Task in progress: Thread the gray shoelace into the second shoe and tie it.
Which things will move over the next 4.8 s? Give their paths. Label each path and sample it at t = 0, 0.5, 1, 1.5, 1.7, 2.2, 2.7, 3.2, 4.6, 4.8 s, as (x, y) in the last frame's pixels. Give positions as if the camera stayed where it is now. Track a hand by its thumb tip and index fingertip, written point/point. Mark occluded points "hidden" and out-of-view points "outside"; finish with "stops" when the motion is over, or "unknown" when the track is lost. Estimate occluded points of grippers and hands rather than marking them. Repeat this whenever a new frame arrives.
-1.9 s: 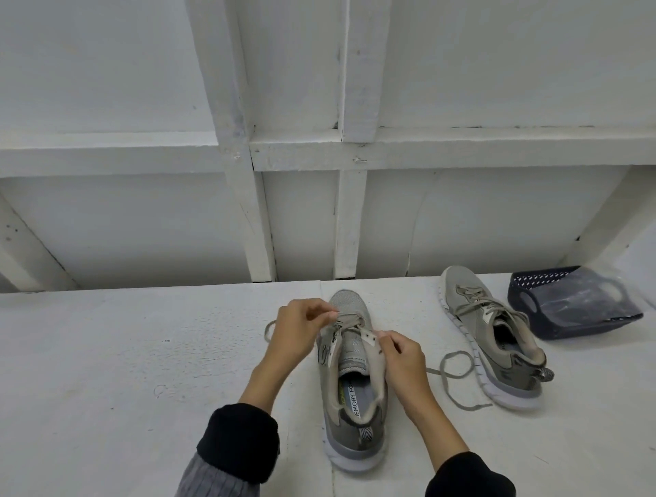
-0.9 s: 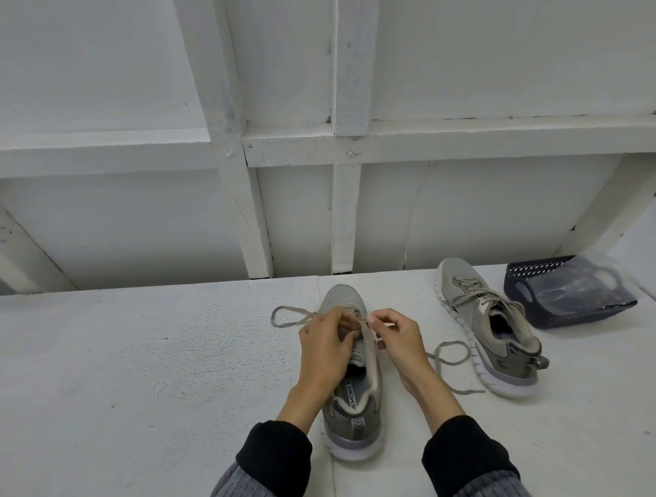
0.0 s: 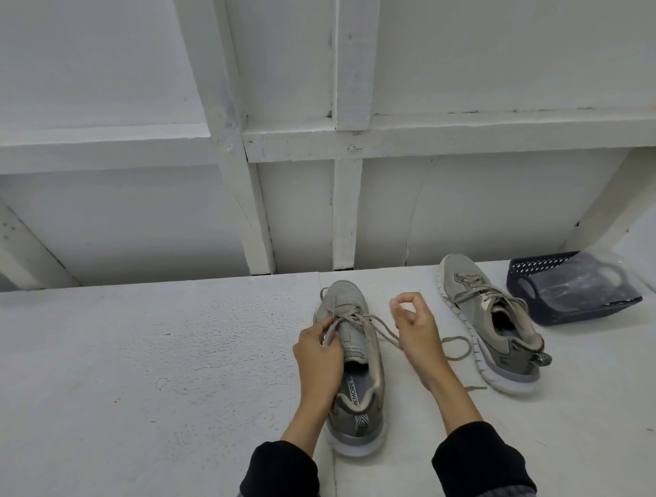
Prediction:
gray shoelace: (359, 319) (359, 319) (358, 324) (363, 321) (366, 321) (366, 317) (359, 313) (359, 314) (350, 315) (340, 315)
left hand: (333, 330)/(335, 312) (331, 329)/(335, 312) (334, 333)/(340, 318) (346, 331)/(340, 319) (348, 330)/(343, 315) (369, 307)/(372, 311) (306, 293)/(312, 298) (309, 298)/(321, 295) (326, 307)/(328, 309) (332, 304)/(331, 302)
right hand: (390, 299)/(388, 308) (409, 301)/(405, 319) (383, 341)/(379, 352) (385, 331)/(384, 323) (388, 315)/(385, 318) (365, 303)/(362, 300) (396, 303)/(393, 301) (399, 303)/(396, 303) (368, 299)/(361, 278) (341, 306)/(333, 302)

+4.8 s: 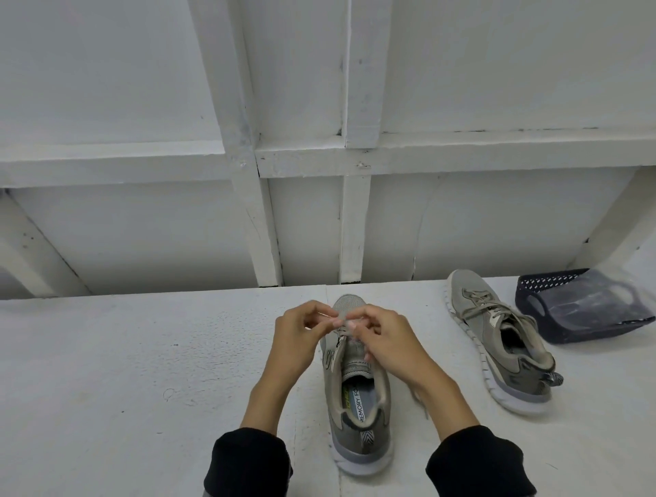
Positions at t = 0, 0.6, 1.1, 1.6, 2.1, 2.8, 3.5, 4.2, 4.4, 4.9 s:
left hand: (340, 318)/(338, 316) (324, 342)/(337, 354) (332, 333)/(339, 345) (247, 342)/(247, 342) (306, 332)/(308, 342) (323, 334)/(329, 345) (329, 337)/(335, 346) (328, 340)/(332, 351) (328, 340)/(329, 352) (259, 313)/(255, 309)
right hand: (349, 321)/(341, 316) (345, 327)/(347, 330) (337, 333)/(338, 337) (358, 343)/(374, 334) (365, 344)/(377, 347) (379, 343)/(376, 340) (378, 336)/(376, 342) (383, 334)/(380, 344) (386, 332)/(381, 340) (359, 333)/(368, 339)

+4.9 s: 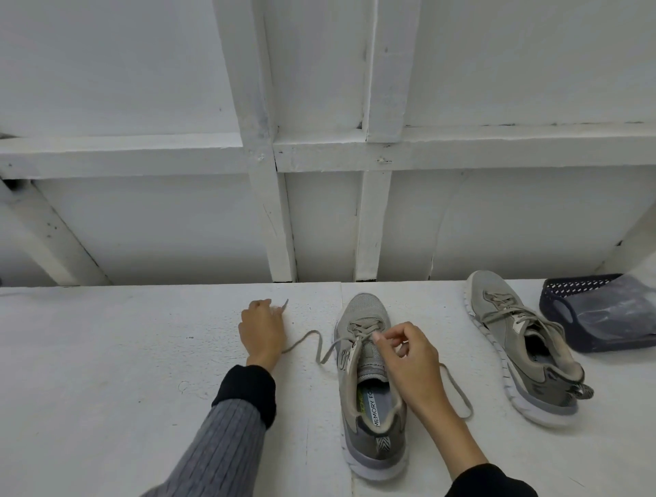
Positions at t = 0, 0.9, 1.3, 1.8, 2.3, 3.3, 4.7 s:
gray shoelace: (359, 332) (372, 326) (372, 326) (377, 331) (374, 331) (375, 331) (370, 328)
left hand: (273, 309)/(269, 305) (376, 334)/(379, 334) (379, 337)/(380, 344) (373, 338)/(369, 329) (361, 343)/(353, 331) (354, 352)/(355, 330) (297, 302)/(309, 295)
right hand: (376, 334)/(384, 341) (395, 333)/(398, 363) (394, 332)/(387, 354) (407, 326)/(401, 329) (401, 332)/(400, 347) (410, 336)/(412, 350) (410, 330)/(412, 322)

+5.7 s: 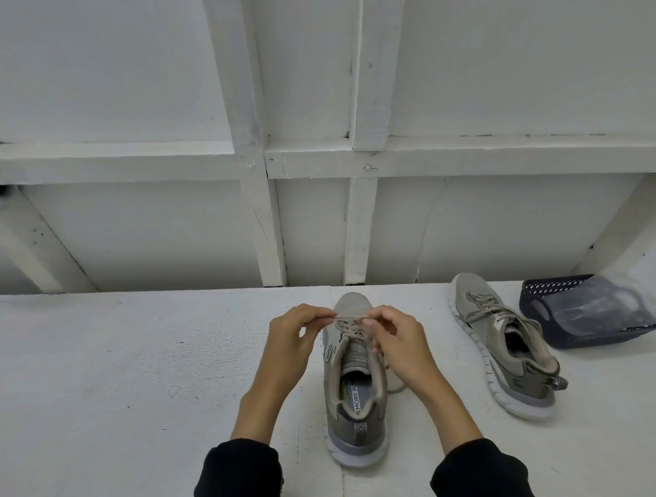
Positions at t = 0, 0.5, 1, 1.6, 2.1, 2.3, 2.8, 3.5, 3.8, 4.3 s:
gray shoelace: (352, 326) (362, 328) (367, 329) (352, 331) (352, 330) (350, 330) (347, 330) (351, 328) (352, 333) (359, 331)
left hand: (326, 319)/(335, 313) (340, 321)/(348, 313) (341, 319)/(350, 329) (349, 326)/(345, 324) (335, 337)/(339, 347) (332, 339)/(341, 348) (327, 342)/(339, 344) (334, 335)/(339, 341) (290, 333)/(292, 338) (334, 332)/(333, 340)
right hand: (366, 317)/(359, 320) (392, 316)/(384, 312) (413, 309)/(406, 297) (357, 326)/(351, 321) (363, 330)/(364, 333) (354, 328)/(355, 331) (343, 330)/(345, 334) (344, 333)/(344, 336) (356, 344)/(371, 330) (364, 349)/(379, 356)

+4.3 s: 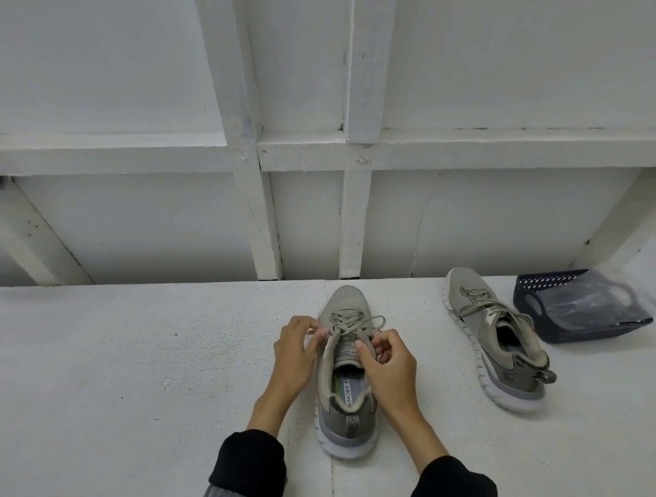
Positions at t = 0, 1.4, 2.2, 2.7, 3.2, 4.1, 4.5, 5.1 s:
gray shoelace: (351, 324) (342, 324) (338, 323) (340, 323) (338, 321) (340, 325) (343, 322) (346, 324)
left hand: (326, 325)/(325, 333) (285, 334)/(288, 346) (270, 335)/(271, 352) (276, 338)/(292, 330) (309, 287)/(314, 291) (317, 303)/(314, 307) (326, 298)/(330, 293) (358, 316)/(362, 316)
right hand: (356, 342)/(370, 349) (378, 337)/(374, 345) (365, 330)/(367, 336) (365, 332)/(362, 343) (364, 318)/(360, 323) (357, 313)/(353, 330) (365, 312)/(368, 315) (365, 317)/(363, 316)

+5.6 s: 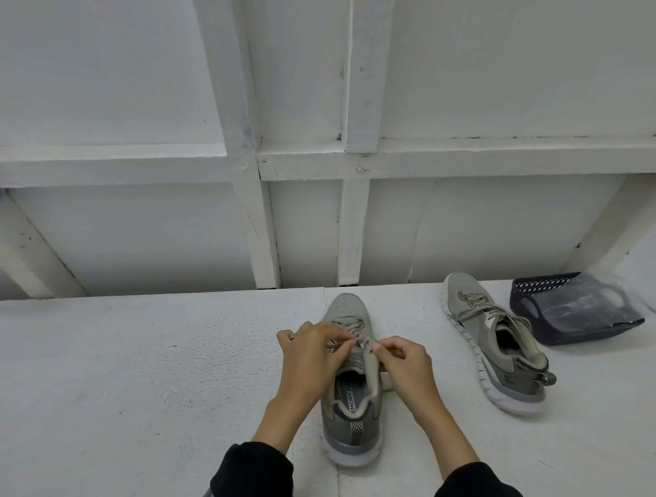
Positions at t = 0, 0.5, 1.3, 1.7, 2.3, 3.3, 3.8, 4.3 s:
gray shoelace: (348, 330) (350, 329) (350, 330) (354, 336) (358, 338) stops
left hand: (354, 332)/(356, 334) (360, 351)/(354, 359) (362, 339)/(363, 345) (349, 345)/(351, 329) (336, 351)/(334, 335) (334, 346)/(334, 336) (331, 344)/(332, 342) (332, 341)/(332, 346)
right hand: (371, 342)/(369, 349) (373, 346)/(368, 345) (370, 344)/(364, 340) (382, 327)/(376, 333) (404, 319)/(397, 336) (393, 384)/(392, 389) (422, 346)/(419, 343) (397, 324)/(396, 321)

